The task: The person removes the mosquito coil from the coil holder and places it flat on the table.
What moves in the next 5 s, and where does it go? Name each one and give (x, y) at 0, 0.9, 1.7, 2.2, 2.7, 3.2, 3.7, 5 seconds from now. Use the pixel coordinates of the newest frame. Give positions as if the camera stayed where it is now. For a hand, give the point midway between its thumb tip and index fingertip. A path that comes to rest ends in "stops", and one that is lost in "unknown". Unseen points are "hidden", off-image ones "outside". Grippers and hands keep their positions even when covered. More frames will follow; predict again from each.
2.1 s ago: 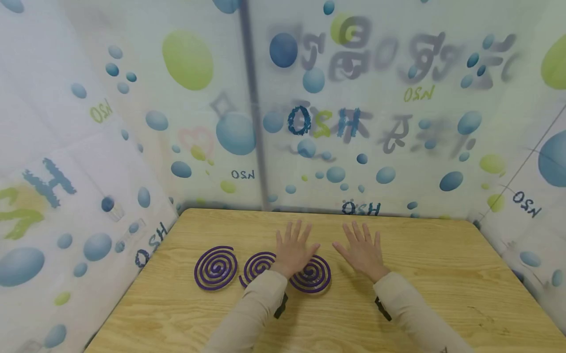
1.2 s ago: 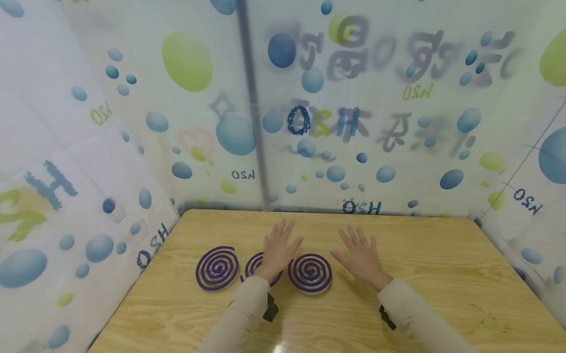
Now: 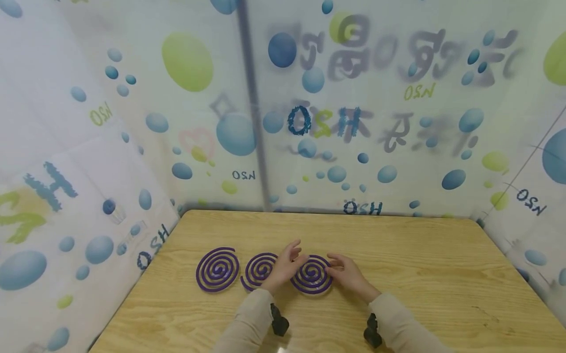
purple spiral mosquito coil: (312, 275) (322, 276) (321, 276) (321, 273) (318, 264) (321, 252) (322, 243) (325, 248)
left hand: (299, 247) (307, 260) (310, 266) (309, 263) (304, 252) (298, 246) (300, 240) (304, 250)
right hand: (323, 264) (328, 266) (329, 266) (330, 264) (330, 256) (334, 245) (336, 237) (337, 246)

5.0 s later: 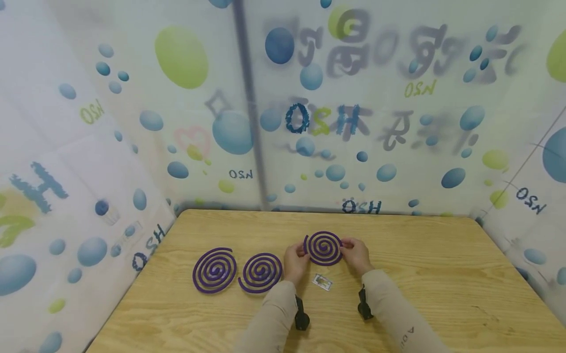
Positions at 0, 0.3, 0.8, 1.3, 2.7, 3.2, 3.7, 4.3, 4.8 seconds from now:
left hand: (302, 250) (302, 251) (303, 250) (303, 250) (268, 240) (250, 252) (248, 258) (252, 264) (259, 263)
right hand: (336, 246) (336, 246) (337, 246) (338, 245) (305, 249) (278, 259) (276, 262) (275, 267) (281, 267)

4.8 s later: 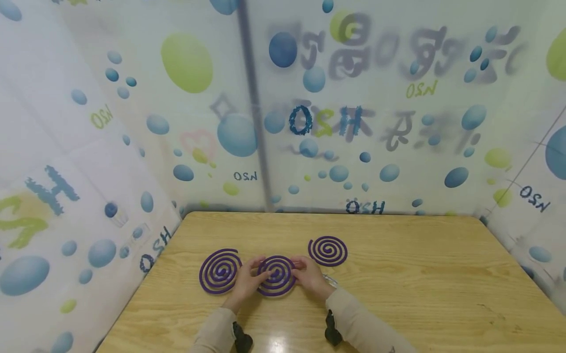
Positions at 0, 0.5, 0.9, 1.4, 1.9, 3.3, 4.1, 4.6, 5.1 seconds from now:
purple spiral mosquito coil: (276, 276) (280, 275) (281, 275) (280, 273) (280, 273) (285, 247) (290, 238) (290, 243) (289, 246)
left hand: (265, 263) (268, 266) (268, 265) (268, 263) (268, 261) (270, 238) (267, 241) (267, 247) (266, 250)
right hand: (286, 267) (291, 266) (290, 267) (290, 266) (291, 266) (297, 238) (301, 233) (302, 242) (302, 245)

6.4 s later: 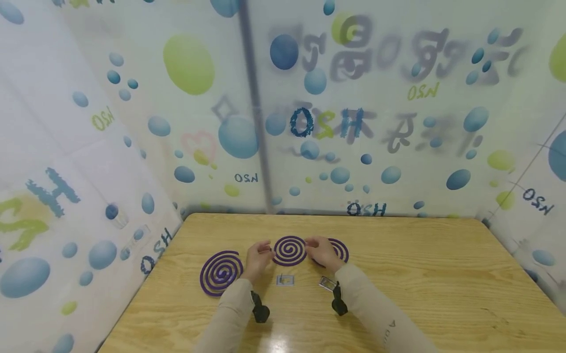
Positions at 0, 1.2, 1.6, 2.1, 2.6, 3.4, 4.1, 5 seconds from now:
purple spiral mosquito coil: (222, 273) (222, 273) (222, 273) (223, 273) (225, 274) (243, 275) (249, 275) (251, 273)
left hand: (267, 248) (214, 252) (201, 261) (201, 265) (207, 266) (226, 268) (232, 267) (233, 268)
right hand: (301, 244) (256, 255) (245, 252) (236, 257) (236, 267) (253, 267) (260, 268) (263, 265)

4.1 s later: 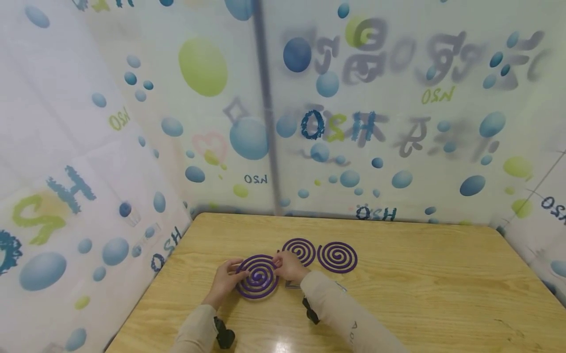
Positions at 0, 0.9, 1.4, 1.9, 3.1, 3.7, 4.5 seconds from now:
purple spiral mosquito coil: (257, 277) (259, 274) (259, 273) (259, 265) (314, 243) (355, 250) (382, 260)
left hand: (241, 268) (241, 268) (241, 265) (240, 257) (290, 238) (330, 246) (356, 262)
right hand: (268, 269) (271, 266) (272, 266) (273, 258) (327, 238) (368, 242) (392, 253)

